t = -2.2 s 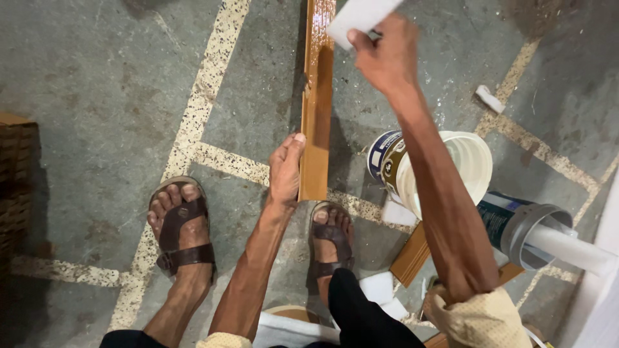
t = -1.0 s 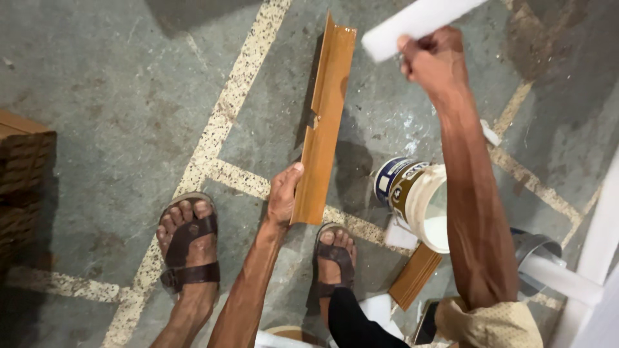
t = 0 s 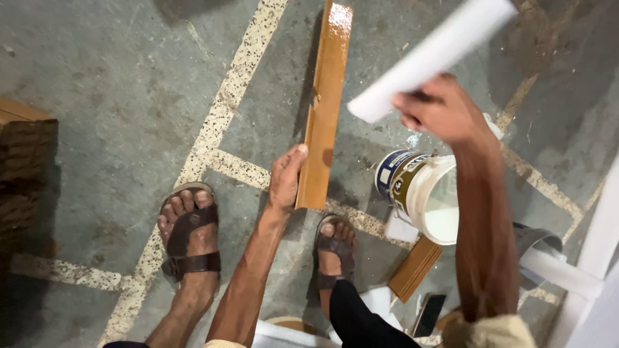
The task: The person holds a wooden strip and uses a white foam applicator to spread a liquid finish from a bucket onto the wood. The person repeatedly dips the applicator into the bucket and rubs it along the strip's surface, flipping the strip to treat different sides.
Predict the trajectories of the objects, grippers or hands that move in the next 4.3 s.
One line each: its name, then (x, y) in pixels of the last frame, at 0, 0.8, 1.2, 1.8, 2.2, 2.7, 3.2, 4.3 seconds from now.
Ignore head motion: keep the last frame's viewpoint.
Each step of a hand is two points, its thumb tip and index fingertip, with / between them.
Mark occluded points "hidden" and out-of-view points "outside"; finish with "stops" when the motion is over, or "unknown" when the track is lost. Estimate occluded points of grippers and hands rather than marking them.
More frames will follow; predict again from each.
white foam applicator strip: (432, 58) (415, 166) (389, 173) (460, 187) (493, 197) (398, 174) (381, 119) (424, 159)
notched brown L-shaped wooden strip: (325, 104) (337, 88) (335, 92) (346, 93) (349, 90) (346, 91) (336, 89) (335, 98)
left hand: (303, 152)/(321, 154) (322, 125)/(333, 132) (321, 129)/(331, 131) (326, 131)/(341, 133) (327, 130)/(348, 131) (333, 132)/(345, 130) (324, 134)/(338, 133) (318, 135)/(331, 132)
right hand: (396, 99)/(391, 100) (385, 187)/(379, 184) (362, 186)/(362, 175) (425, 186)/(442, 172) (470, 213)/(467, 216) (369, 188)/(374, 181) (355, 143)/(355, 138) (401, 164)/(393, 156)

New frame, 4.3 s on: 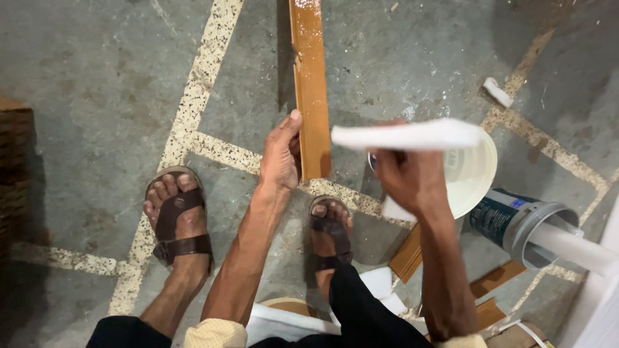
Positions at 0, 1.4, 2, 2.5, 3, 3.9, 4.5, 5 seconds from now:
white foam applicator strip: (406, 136) (461, 164) (478, 201) (548, 190) (448, 169) (424, 34) outside outside
notched brown L-shaped wooden strip: (310, 72) (295, 108) (325, 100) (364, 79) (382, 87) (329, 137) (323, 139) (321, 138)
left hand: (293, 114)/(310, 111) (207, 81)/(226, 95) (230, 83)/(245, 59) (329, 84)/(334, 46) (360, 105)/(362, 79) (305, 129)/(328, 141) (309, 164)/(321, 158) (304, 163)/(315, 170)
right hand: (381, 143)/(373, 134) (439, 171)/(445, 157) (481, 209)/(475, 213) (473, 155)/(512, 138) (415, 144)/(431, 132) (391, 57)/(389, 44) (354, 27)/(351, 12) (355, 25)/(347, 9)

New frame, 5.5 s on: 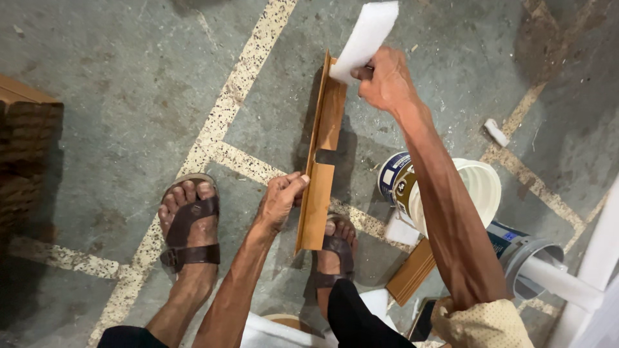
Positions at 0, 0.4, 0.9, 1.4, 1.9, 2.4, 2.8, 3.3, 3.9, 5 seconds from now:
white foam applicator strip: (366, 41) (360, 70) (354, 101) (390, 91) (364, 151) (383, 201) (351, 158) (349, 163) (356, 161) (343, 218)
notched brown L-shaped wooden strip: (322, 157) (321, 157) (319, 156) (321, 147) (322, 142) (319, 142) (321, 142) (323, 141) (326, 145) (309, 109)
left hand: (304, 178)/(316, 179) (307, 177)/(317, 181) (306, 178)/(315, 177) (305, 170)/(311, 181) (309, 170)/(316, 167) (306, 170)/(315, 166) (308, 171)/(315, 167) (311, 171)/(318, 165) (314, 169)/(320, 168) (298, 124)/(305, 127)
right hand: (365, 74)/(356, 64) (361, 100)/(350, 88) (355, 130)/(342, 119) (372, 131)/(365, 125) (354, 163)/(340, 158) (360, 210)/(347, 201) (349, 165)/(335, 156) (360, 164)/(348, 155) (355, 176)/(340, 167) (331, 222)/(317, 212)

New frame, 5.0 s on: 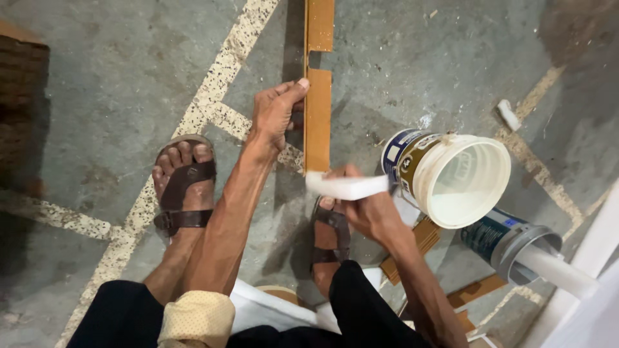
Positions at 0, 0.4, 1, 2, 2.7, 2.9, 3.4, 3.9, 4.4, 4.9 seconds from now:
white foam applicator strip: (348, 186) (408, 51) (383, 177) (390, 48) (342, 72) (337, 138) (454, 215) (554, 286) (492, 211) outside
notched brown L-shaped wooden strip: (318, 68) (317, 60) (313, 63) (319, 58) (319, 51) (319, 55) (326, 35) (484, 27) stops
notched brown L-shaped wooden strip: hidden hidden hidden hidden hidden hidden hidden (460, 227) (460, 227) (605, 274)
left hand: (306, 82)/(313, 87) (297, 80)/(310, 104) (292, 79)/(305, 102) (298, 79)/(313, 95) (301, 81)/(311, 94) (300, 78)/(312, 94) (323, 57)/(316, 37) outside/(397, 20) (338, 64)/(339, 66) (444, 103)/(437, 79)
right hand: (336, 189)/(322, 177) (371, 73)/(361, 72) (360, 184)/(353, 177) (369, 68)/(360, 67) (348, 95)/(340, 91) (341, 150)/(328, 142) (418, 204)/(420, 195) (539, 259)/(544, 258) (474, 213)/(512, 212) (574, 272)/outside

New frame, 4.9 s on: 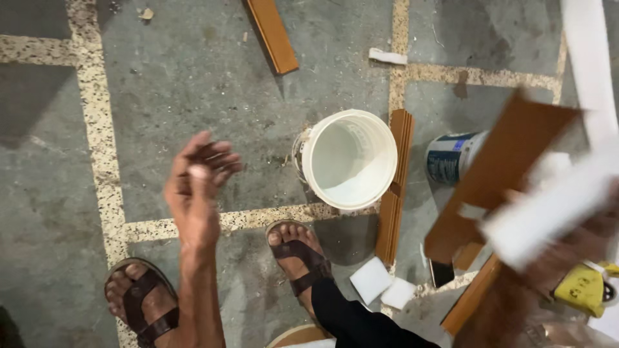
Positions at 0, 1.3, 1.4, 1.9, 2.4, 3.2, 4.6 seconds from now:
white foam applicator strip: (551, 208) (248, 131) (243, 120) (255, 148) (291, 150) (352, 147) (358, 146)
notched brown L-shaped wooden strip: (493, 184) (210, 138) (214, 129) (217, 116) (222, 130) (207, 151) (295, 155)
left hand: (201, 163)/(207, 136) (215, 171)/(217, 155) (241, 197)/(227, 166) (237, 207)/(232, 177) (224, 185)/(231, 160) (224, 231)/(237, 209) (242, 260)/(274, 210)
right hand: (477, 193)/(556, 172) (215, 174)/(281, 99) (222, 159)/(278, 86) (218, 201)/(271, 119) (273, 174)/(321, 119) (331, 155)/(330, 146) (328, 139)/(338, 117)

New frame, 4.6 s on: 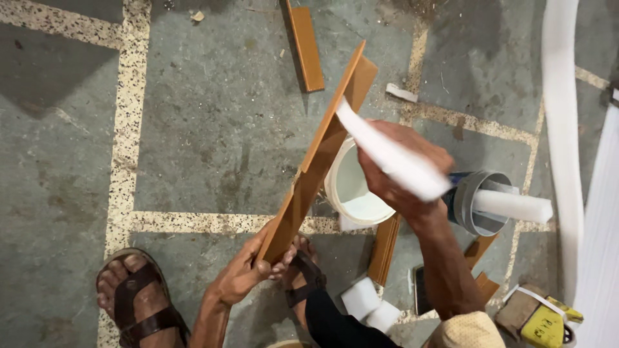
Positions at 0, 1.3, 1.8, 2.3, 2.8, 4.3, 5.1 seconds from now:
white foam applicator strip: (392, 155) (425, 39) (373, 74) (318, 107) (340, 72) (384, 18) outside
notched brown L-shaped wooden strip: (315, 162) (300, 160) (291, 154) (267, 160) (262, 158) (258, 159) (268, 161)
left hand: (266, 260)/(289, 215) (251, 265)/(283, 218) (245, 260)/(276, 212) (227, 263)/(268, 211) (228, 260)/(270, 213) (221, 250)/(269, 223) (221, 258)/(269, 207)
right hand: (363, 146)/(374, 126) (365, 72)/(363, 72) (327, 103)/(327, 100) (286, 139)/(289, 135) (303, 112)/(304, 111) (333, 61)/(326, 59) (317, 26)/(313, 21)

